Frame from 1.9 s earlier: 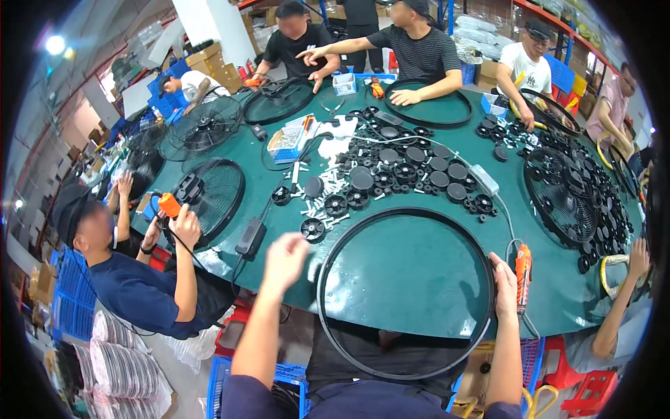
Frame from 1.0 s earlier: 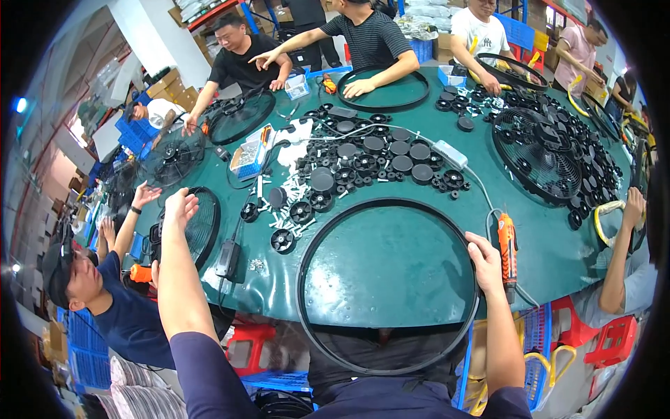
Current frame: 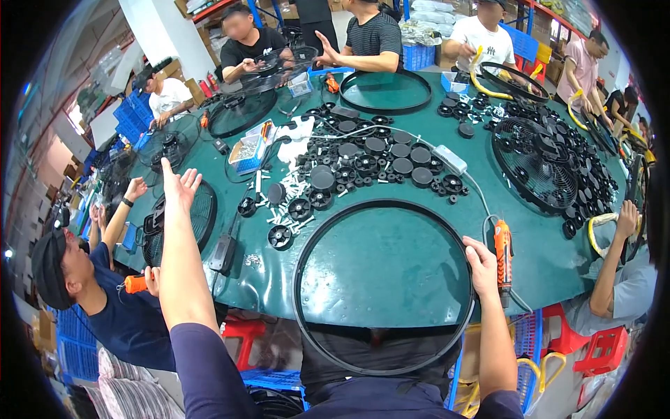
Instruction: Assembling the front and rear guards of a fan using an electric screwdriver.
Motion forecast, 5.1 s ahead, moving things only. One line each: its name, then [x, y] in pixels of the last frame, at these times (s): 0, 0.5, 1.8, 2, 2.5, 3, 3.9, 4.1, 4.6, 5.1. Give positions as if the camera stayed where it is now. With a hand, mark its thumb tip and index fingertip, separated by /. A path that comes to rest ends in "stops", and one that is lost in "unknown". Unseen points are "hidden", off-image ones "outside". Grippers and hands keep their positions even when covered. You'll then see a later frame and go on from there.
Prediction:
black wire fan guard with motor: [167, 149] [167, 149] [179, 173] [250, 152] [464, 252] [501, 220] [365, 288] [364, 289] [367, 289] [387, 285]
left hand: [162, 155]/[177, 176] [166, 165]/[177, 184] [176, 208]/[184, 191] [208, 246]/[217, 206] [354, 341]/[410, 283] [282, 271]/[285, 266] [300, 282]/[297, 271] [297, 281]/[296, 269] [297, 281]/[296, 270] [288, 277]/[290, 268]
right hand: [468, 249]/[465, 241] [469, 250]/[466, 242] [472, 242]/[470, 235] [478, 207]/[455, 197] [565, 280]/[508, 197] [518, 253]/[505, 185] [413, 306]/[394, 252] [410, 306]/[390, 253] [402, 309]/[390, 253] [483, 304]/[490, 285]

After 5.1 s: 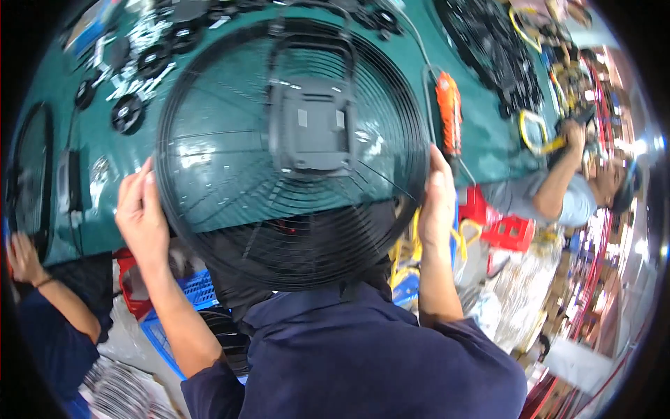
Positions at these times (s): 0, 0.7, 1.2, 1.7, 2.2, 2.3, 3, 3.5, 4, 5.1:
black plastic fan ring: [293, 155] [289, 137] [292, 135] [290, 135] [291, 119] [296, 115] stops
black wire fan guard with motor: [297, 147] [294, 121] [296, 119] [294, 119] [296, 107] [300, 103] stops
orange electric screwdriver: [449, 113] [449, 113] [449, 113] [449, 113] [449, 113] [450, 109] [529, 175] [509, 194] [517, 247] [483, 252]
left hand: [148, 175]/[148, 159] [143, 150]/[144, 136] [142, 150]/[144, 136] [143, 145]/[143, 134] [145, 148]/[143, 138] [155, 142]/[153, 133] [100, 172]/[94, 178] [117, 232]/[112, 219] [326, 255]/[339, 259] [323, 263]/[332, 257]
right hand: [436, 172]/[435, 148] [413, 106]/[420, 85] [409, 106]/[418, 86] [410, 105]/[417, 85] [428, 104]/[428, 91] [464, 114]/[464, 103] [529, 178]/[544, 150] [495, 188]/[519, 149] [551, 283]/[549, 210] [527, 293]/[510, 226]

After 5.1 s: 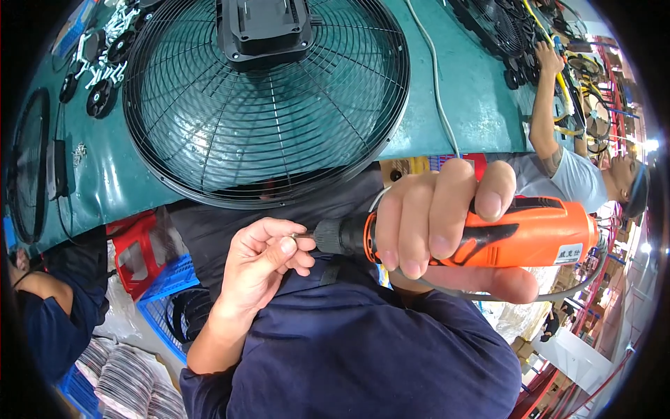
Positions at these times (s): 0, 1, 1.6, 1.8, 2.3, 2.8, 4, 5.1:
orange electric screwdriver: [471, 233] [439, 190] [424, 230] [421, 227] [404, 247] [483, 216] [516, 161] [496, 174]
small silver screw: [294, 237] [287, 204] [293, 206] [296, 205] [295, 203] [296, 200] hidden hidden
left hand: [286, 236]/[297, 230] [278, 213]/[286, 207] [276, 220]/[286, 191] [282, 218]/[287, 191] [283, 215]/[285, 188] [256, 215]/[275, 185] [240, 225]/[186, 169] [81, 175]/[76, 176]
right hand: [528, 297]/[507, 196] [465, 302]/[339, 140] [315, 273]/[331, 205] [329, 279]/[347, 221] [305, 276]/[317, 237] [485, 288]/[470, 254] [525, 157]/[519, 124] [498, 167]/[499, 143]

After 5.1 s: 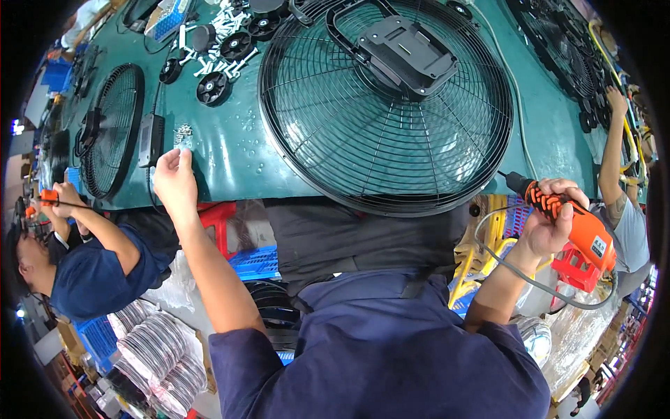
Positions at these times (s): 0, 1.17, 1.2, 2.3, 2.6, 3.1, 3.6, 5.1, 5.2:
orange electric screwdriver: [565, 218] [574, 289] [570, 288] [517, 283] [519, 277] [519, 274] [519, 266] [500, 229] [499, 233]
small silver screw: hidden hidden hidden [372, 229] [375, 228] [376, 229] [381, 229] [367, 207] [366, 208]
left hand: [182, 149]/[174, 149] [198, 180]/[204, 172] [215, 195]/[227, 189] [361, 215]/[380, 223] [363, 215]/[381, 219] [363, 217]/[382, 221] [374, 227]/[391, 223] [374, 210]/[390, 208] [376, 210]/[391, 209]
right hand: [567, 211]/[570, 189] [601, 330]/[610, 296] [599, 333]/[607, 299] [514, 335]/[520, 282] [507, 333]/[526, 274] [523, 328]/[529, 272] [527, 317]/[529, 262] [423, 256]/[439, 212] [419, 259]/[436, 221]

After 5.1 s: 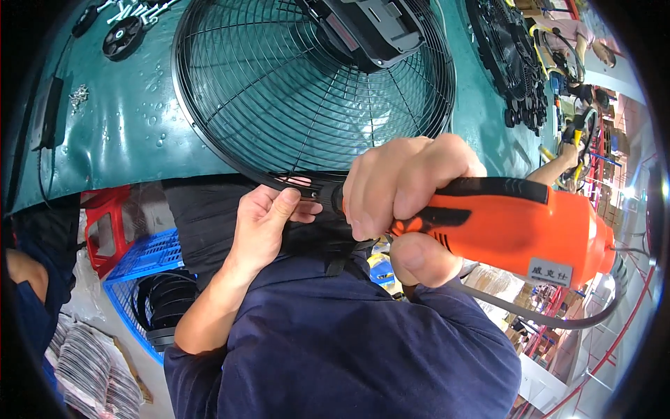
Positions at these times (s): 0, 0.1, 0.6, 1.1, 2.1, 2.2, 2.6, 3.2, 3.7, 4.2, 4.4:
black plastic fan ring: [314, 79] [314, 78] [317, 75] [314, 80] [300, 70] [309, 72] stops
black wire fan guard with motor: [327, 67] [327, 66] [329, 65] [326, 70] [309, 57] [318, 60] stops
orange electric screwdriver: [482, 225] [482, 229] [462, 288] [482, 213] [520, 201] [514, 210] [503, 210] [500, 244] [481, 256] [472, 265] [463, 271]
small silver screw: hidden hidden hidden hidden hidden hidden hidden hidden [301, 222] [303, 208] [303, 199]
left hand: [292, 190]/[307, 187] [294, 190]/[308, 188] [295, 191]/[301, 191] [271, 190]/[298, 187] [305, 203]/[312, 192] [270, 216]/[274, 197] [74, 111]/[73, 111] [243, 214]/[248, 207] [289, 210]/[306, 218] [294, 207]/[310, 211] [296, 201]/[307, 213]
right hand: [387, 253]/[412, 204] [384, 257]/[407, 214] [395, 297]/[382, 263] [484, 234]/[466, 201] [528, 213]/[533, 171] [515, 220]/[526, 178] [495, 210]/[507, 173] [520, 282]/[528, 246] [481, 302]/[491, 247] [468, 312]/[477, 259] [448, 318]/[461, 266]

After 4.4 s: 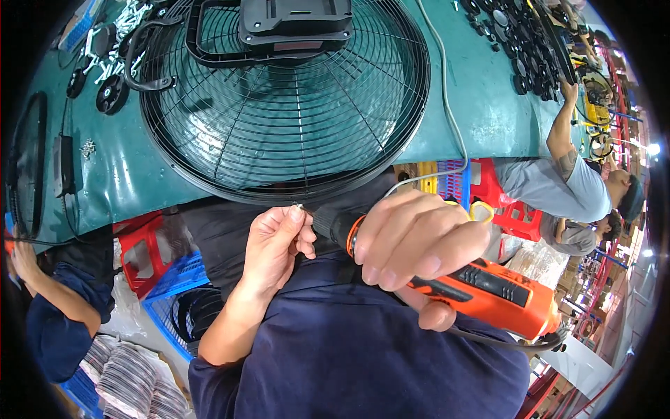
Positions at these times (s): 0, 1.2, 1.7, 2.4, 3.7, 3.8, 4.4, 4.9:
black plastic fan ring: [285, 84] [285, 81] [285, 78] [286, 127] [299, 87] [295, 85] [262, 106] [262, 88]
black wire fan guard with motor: [287, 71] [290, 69] [290, 65] [289, 113] [304, 75] [300, 72] [262, 96] [265, 75]
orange electric screwdriver: [445, 272] [415, 261] [427, 228] [470, 188] [515, 166] [511, 164] [450, 134] [522, 197]
small silver screw: [300, 206] [254, 214] [248, 219] hidden hidden hidden hidden hidden
left hand: [293, 209]/[307, 219] [285, 200]/[294, 188] [286, 198]/[292, 186] [235, 245]/[270, 220] [255, 205]/[279, 208] [261, 198]/[290, 197] [261, 243]/[280, 229] [121, 196]/[122, 189]
right hand: [432, 327]/[436, 267] [332, 276]/[338, 229] [351, 297]/[328, 253] [447, 189]/[446, 172] [507, 160]/[509, 128] [513, 158]/[505, 130] [429, 132]/[423, 120] [526, 209]/[534, 160]

